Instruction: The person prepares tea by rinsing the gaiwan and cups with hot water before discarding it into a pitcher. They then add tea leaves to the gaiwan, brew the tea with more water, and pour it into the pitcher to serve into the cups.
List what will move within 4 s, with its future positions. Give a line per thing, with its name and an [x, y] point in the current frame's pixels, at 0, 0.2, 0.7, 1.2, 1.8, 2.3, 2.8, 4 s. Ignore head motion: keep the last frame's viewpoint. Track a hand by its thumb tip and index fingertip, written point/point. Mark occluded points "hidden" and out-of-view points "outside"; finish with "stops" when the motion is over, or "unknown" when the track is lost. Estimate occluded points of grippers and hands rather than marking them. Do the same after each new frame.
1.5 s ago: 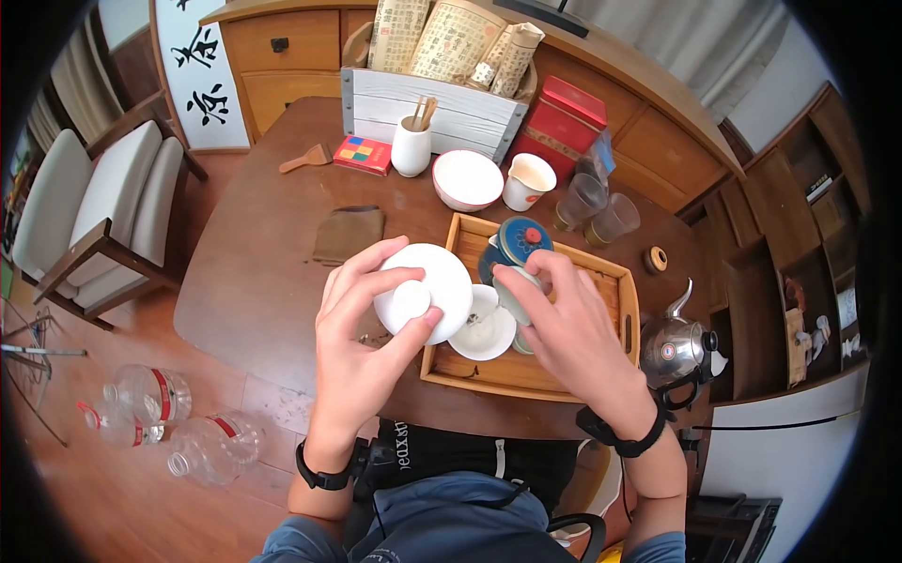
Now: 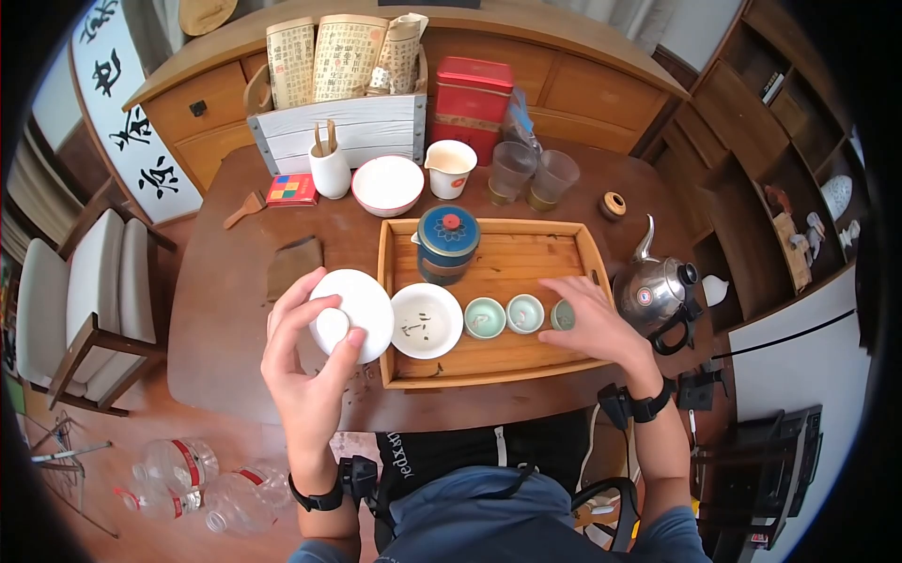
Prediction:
small celadon teacup: [564, 315] [564, 315] [569, 316] [561, 315] [548, 311] [545, 311] [543, 310] hidden
right hand: [546, 337]/[547, 284] [571, 338]/[573, 287] [564, 340]/[568, 297] [555, 343]/[555, 293] [544, 342]/[541, 290] stops

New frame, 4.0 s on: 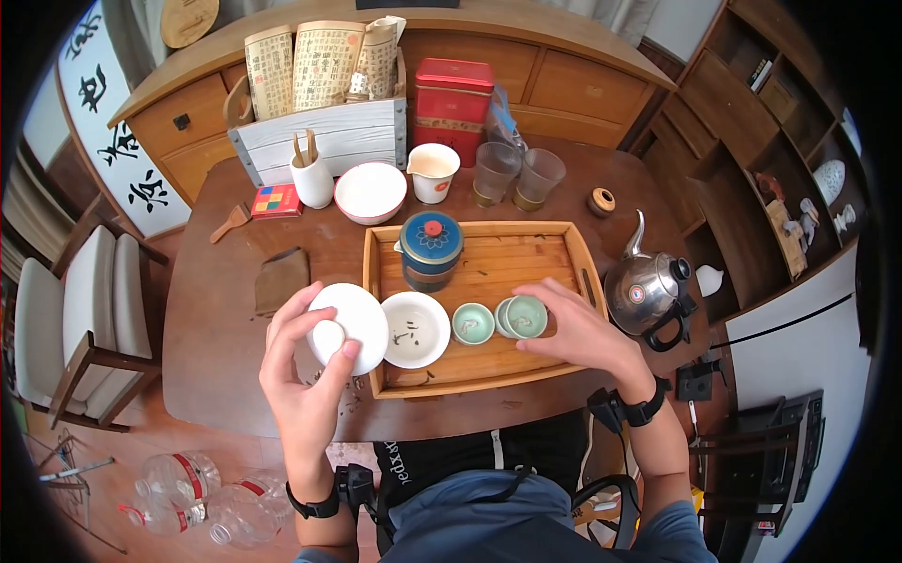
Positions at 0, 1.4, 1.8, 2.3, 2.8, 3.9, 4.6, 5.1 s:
white gaiwan lid: hidden hidden [349, 336] [330, 340] [318, 345] [451, 329] [532, 312] [540, 315]
small celadon teacup: hidden [533, 315] [489, 319] [418, 276] [400, 293] [544, 313] [560, 309] [560, 309]

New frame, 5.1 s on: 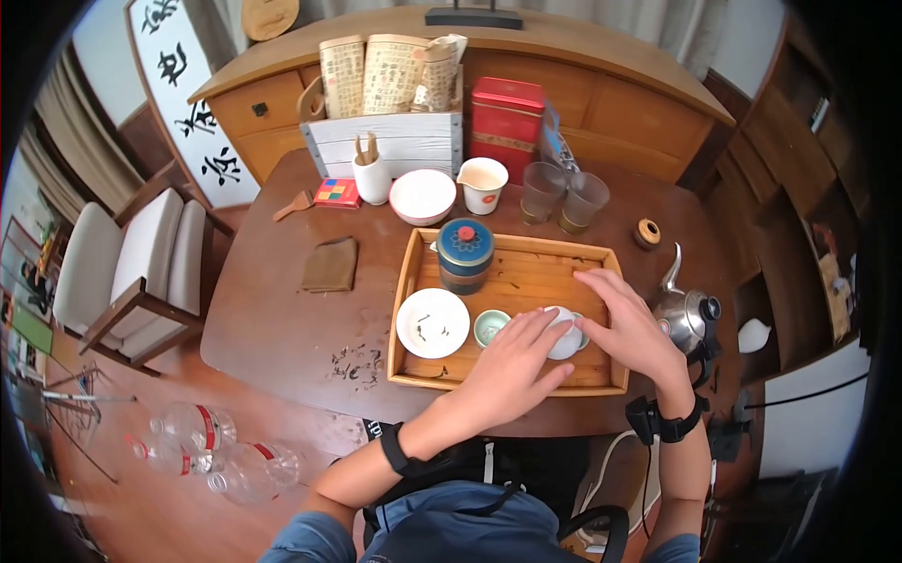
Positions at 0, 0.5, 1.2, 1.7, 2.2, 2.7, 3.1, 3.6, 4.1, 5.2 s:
blue lid with red knob: [465, 239] [458, 243] [472, 170] [498, 166] [460, 234] [466, 240] stops
blue ceramic infuser cup: [464, 263] [453, 259] [460, 191] [482, 189] [454, 253] [463, 262] stops
left hand: [565, 366]/[563, 317] [424, 272]/[421, 236] [420, 262]/[425, 225] [424, 264]/[429, 235] [422, 266]/[426, 233] [379, 301]/[385, 271] [323, 370]/[320, 358] [336, 373]/[332, 358] [352, 377]/[349, 369] [394, 307]/[388, 312]
right hand: [581, 323]/[580, 274] [456, 280]/[452, 221] [461, 212]/[454, 154] [479, 214]/[477, 150] [462, 269]/[449, 214] [461, 275]/[455, 208] [434, 372]/[428, 330] [454, 386]/[451, 349] [459, 387]/[458, 352] [742, 370]/[749, 361]

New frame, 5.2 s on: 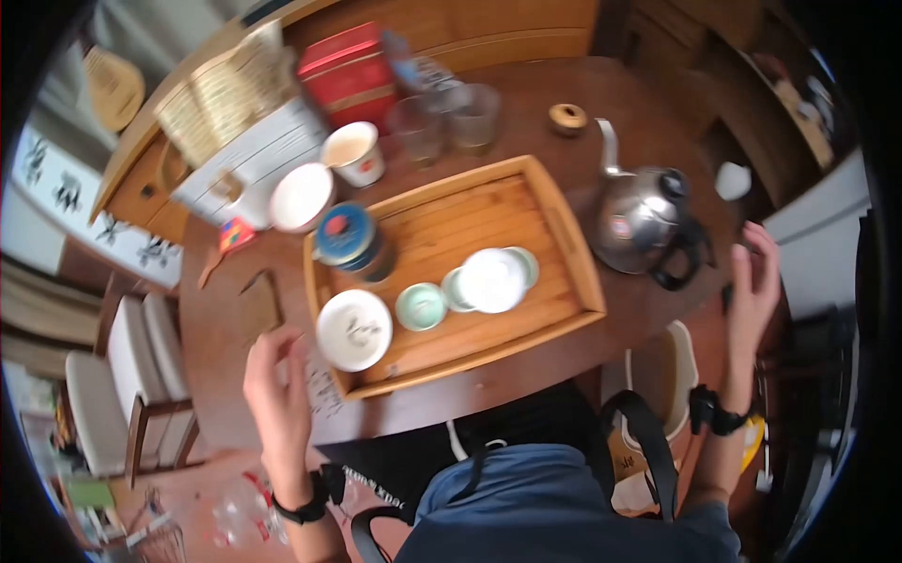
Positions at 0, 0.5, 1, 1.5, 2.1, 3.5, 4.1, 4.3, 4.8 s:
steel gooseneck kettle: [638, 220] [640, 219] [664, 191] [575, 254] [466, 318] [476, 329] [470, 299] [537, 259] [671, 218]
left hand: [298, 343]/[296, 349] [294, 350]/[296, 356] [300, 369]/[297, 363] [273, 364]/[286, 338] [275, 375]/[287, 350] unknown
right hand: [740, 248]/[745, 233] [701, 237]/[676, 260] [751, 212]/[738, 245] [717, 216]/[679, 187] [568, 287]/[572, 236] [596, 294]/[605, 229] [654, 261]/[615, 208] [730, 197]/[689, 203] [758, 217]/[736, 252]

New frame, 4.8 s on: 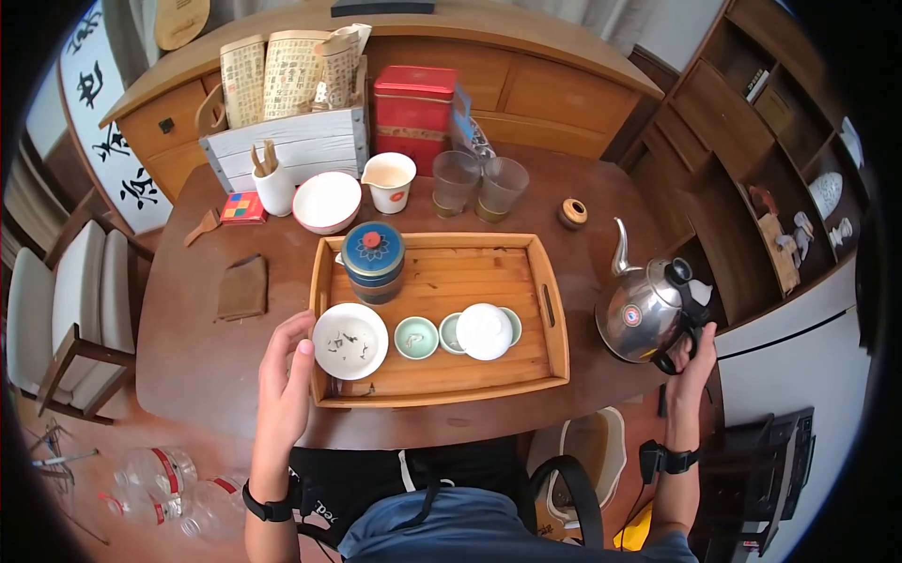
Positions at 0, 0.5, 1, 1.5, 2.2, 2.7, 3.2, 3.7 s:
white gaiwan lid: [483, 331] [483, 331] [483, 331] [484, 330] [384, 333] [345, 339] stops
blue lid with red knob: [372, 246] [372, 246] [372, 246] [372, 246] [372, 246] [372, 246] [371, 248] [371, 195]
blue ceramic infuser cup: [374, 272] [374, 272] [374, 272] [374, 272] [374, 272] [374, 272] [366, 272] [359, 220]
steel gooseneck kettle: [644, 311] [626, 318] stops
left hand: [307, 340]/[313, 321] [315, 330]/[320, 311] [315, 315]/[318, 294] [317, 339]/[314, 321] [292, 349]/[294, 326] [287, 353]/[287, 331] [292, 355]/[291, 331] [283, 356]/[282, 333]
right hand: [712, 322]/[688, 348] [677, 344]/[655, 364] [669, 368]/[682, 358] [493, 342]/[494, 312] [378, 347]/[380, 325] [337, 352]/[340, 327] [371, 287]/[361, 224] [365, 240]/[356, 170]

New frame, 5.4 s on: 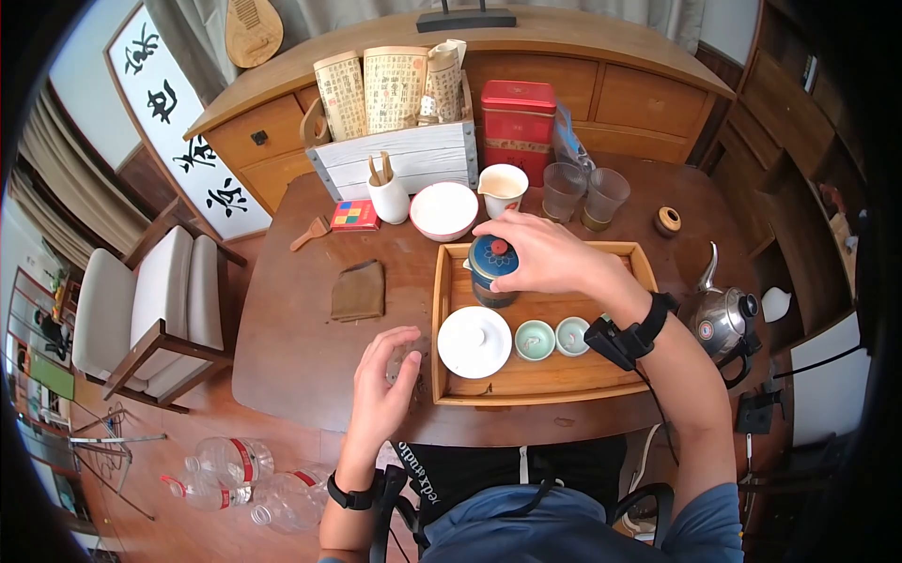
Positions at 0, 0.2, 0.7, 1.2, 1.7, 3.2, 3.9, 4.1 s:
blue lid with red knob: [495, 253] [494, 253] [496, 253] [496, 246] [568, 243] [554, 261] stops
right hand: [497, 289]/[483, 235] [499, 284]/[484, 236] [494, 278]/[492, 239] [492, 246]/[502, 235] [562, 247]/[574, 235] [477, 344]/[481, 317] [471, 376]/[478, 322] [476, 384]/[477, 320]

